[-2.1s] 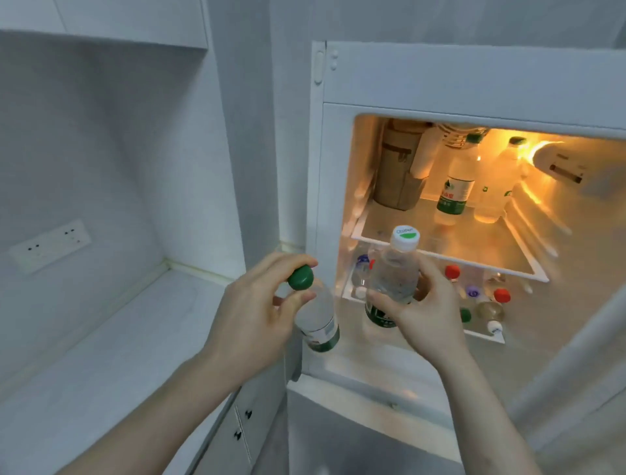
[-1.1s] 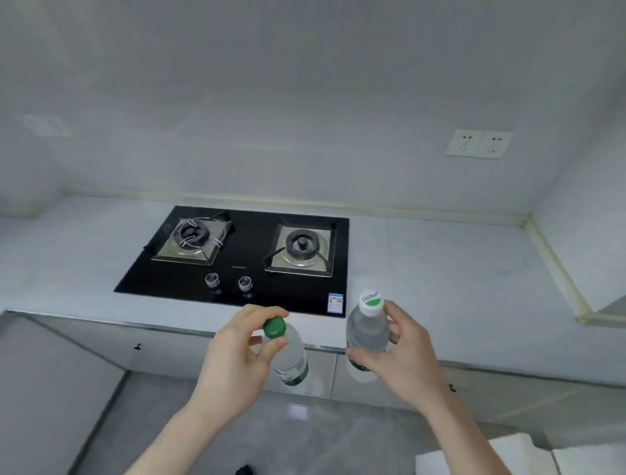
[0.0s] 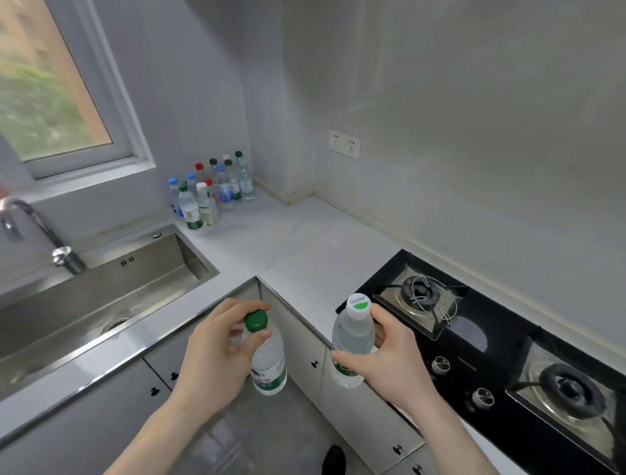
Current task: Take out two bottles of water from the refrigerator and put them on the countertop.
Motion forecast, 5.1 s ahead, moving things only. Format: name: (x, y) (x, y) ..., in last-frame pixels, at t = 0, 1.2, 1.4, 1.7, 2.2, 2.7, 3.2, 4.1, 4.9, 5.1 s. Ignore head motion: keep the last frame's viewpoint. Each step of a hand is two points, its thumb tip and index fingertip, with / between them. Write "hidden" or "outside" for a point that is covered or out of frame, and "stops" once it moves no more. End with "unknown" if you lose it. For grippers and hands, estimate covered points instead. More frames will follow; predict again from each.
green-capped water bottle with green and white label: (265, 356) (239, 219) (233, 209) (229, 203) (231, 197) (223, 201) stops
white-capped water bottle with dark green label: (353, 340) (287, 201) (276, 190) (264, 184) (261, 182) (255, 186) (253, 188) (252, 192) (236, 187) (237, 188)
left hand: (265, 333)/(273, 311) (238, 191)/(239, 179) (233, 183)/(234, 173) (230, 176)/(231, 167) (227, 173)/(229, 165) (215, 177)/(220, 173) (222, 180)/(222, 175) (220, 175)/(218, 171) (212, 184)/(217, 164) (212, 185)/(217, 164)
right hand: (336, 357)/(347, 322) (276, 202)/(281, 184) (265, 191)/(270, 175) (252, 183)/(259, 171) (249, 179)/(255, 168) (244, 183)/(250, 174) (243, 185)/(248, 176) (242, 191)/(246, 180) (228, 184)/(230, 177) (228, 184)/(230, 178)

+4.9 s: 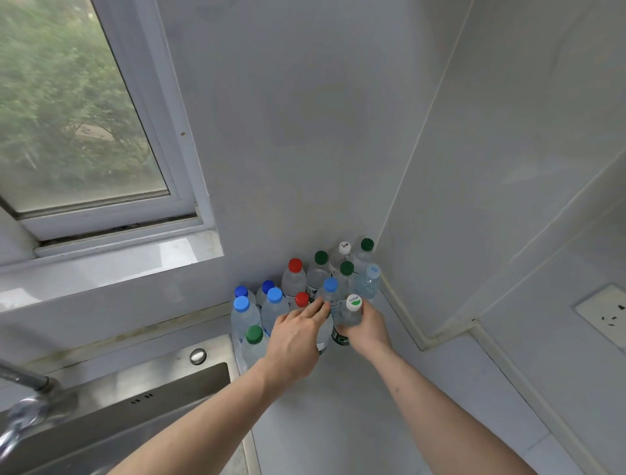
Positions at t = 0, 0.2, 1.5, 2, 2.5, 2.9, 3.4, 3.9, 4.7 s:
left hand: (308, 335)/(328, 292) (307, 336)/(328, 291) outside/(401, 445) outside unknown
right hand: (336, 325)/(343, 307) (337, 325)/(342, 307) outside unknown

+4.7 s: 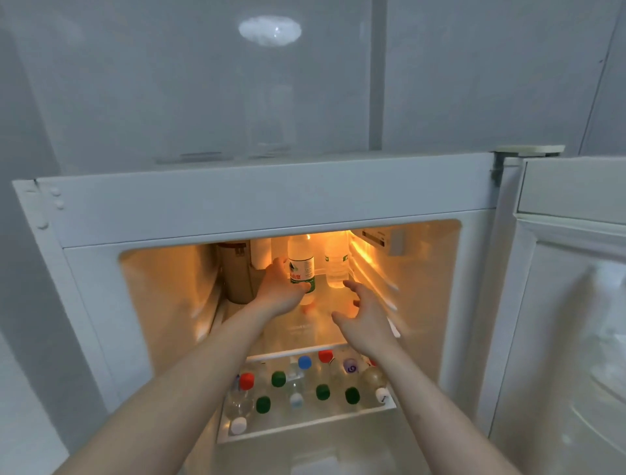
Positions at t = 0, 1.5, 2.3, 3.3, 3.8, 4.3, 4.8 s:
green-capped water bottle with green and white label: (301, 266) (287, 282) (280, 282) hidden hidden hidden hidden
green-capped clear water bottle: (336, 260) (327, 260) (327, 276) outside hidden hidden hidden
left hand: (309, 287)/(289, 262) (298, 294)/(279, 272) (295, 306)/(276, 287) unknown
right hand: (332, 309)/(344, 277) (315, 276)/(330, 270) (314, 306)/(332, 292) outside unknown

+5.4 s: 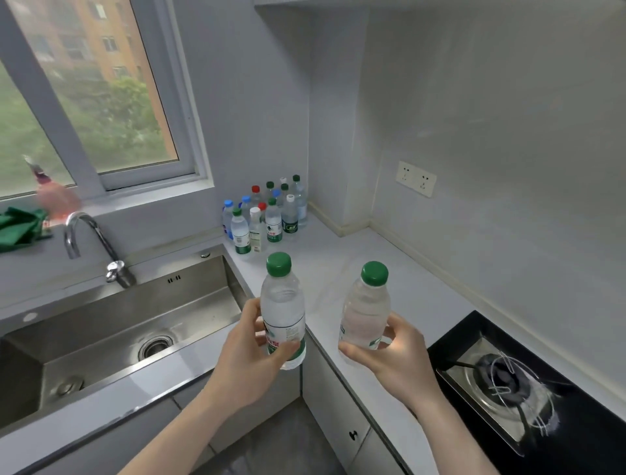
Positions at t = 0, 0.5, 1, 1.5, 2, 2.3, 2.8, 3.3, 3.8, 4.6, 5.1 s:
green-capped water bottle with green and white label: (283, 311) (299, 239) (300, 220) (302, 226) (301, 226) (303, 222) (309, 214) (304, 209) stops
green-capped clear water bottle: (366, 310) (360, 238) (353, 222) (336, 233) (335, 240) (335, 245) (331, 235) (331, 223) (321, 203) (316, 203) (315, 202)
left hand: (295, 342)/(282, 309) (311, 263)/(300, 229) (309, 233)/(298, 218) (307, 236)/(299, 228) (307, 235)/(299, 225) (305, 219)/(306, 208) (310, 206)/(312, 201) (304, 197)/(304, 197) (300, 196)/(302, 195) (299, 192)/(300, 191) (295, 188)/(298, 182)
right hand: (344, 348)/(354, 327) (346, 260)/(353, 245) (340, 238)/(346, 226) (327, 239)/(334, 234) (324, 246)/(334, 240) (323, 251)/(334, 244) (331, 230)/(335, 223) (330, 213)/(335, 211) (323, 195)/(324, 192) (321, 195)/(320, 190) (324, 191)/(319, 185)

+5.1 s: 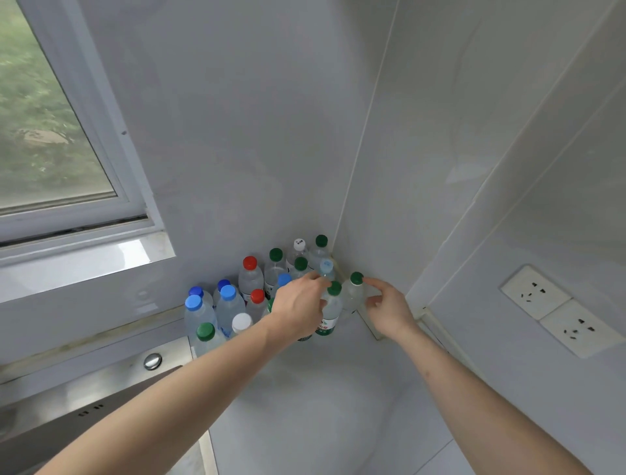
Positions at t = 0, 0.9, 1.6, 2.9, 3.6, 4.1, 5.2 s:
left hand: (322, 296)/(328, 277) outside/(411, 462) unknown
right hand: (374, 299)/(364, 279) outside unknown

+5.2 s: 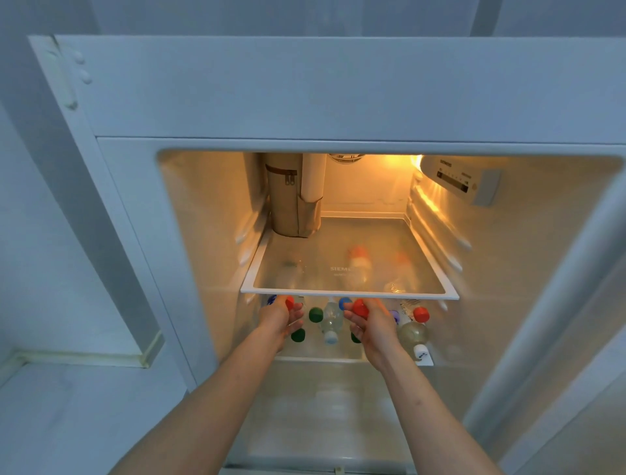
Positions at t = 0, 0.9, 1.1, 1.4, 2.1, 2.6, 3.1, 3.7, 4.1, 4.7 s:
red-capped water bottle with red, white and green label: (291, 294) (277, 368) (250, 461) outside hidden hidden hidden hidden hidden hidden
red-capped water bottle with red and white label: (360, 289) (342, 335) (334, 383) outside outside hidden hidden hidden hidden hidden
left hand: (288, 298)/(295, 302) (255, 401)/(268, 417) (208, 469)/(213, 472) outside unknown
right hand: (363, 301)/(356, 303) (365, 363)/(365, 339) (364, 387)/(360, 366) outside outside unknown

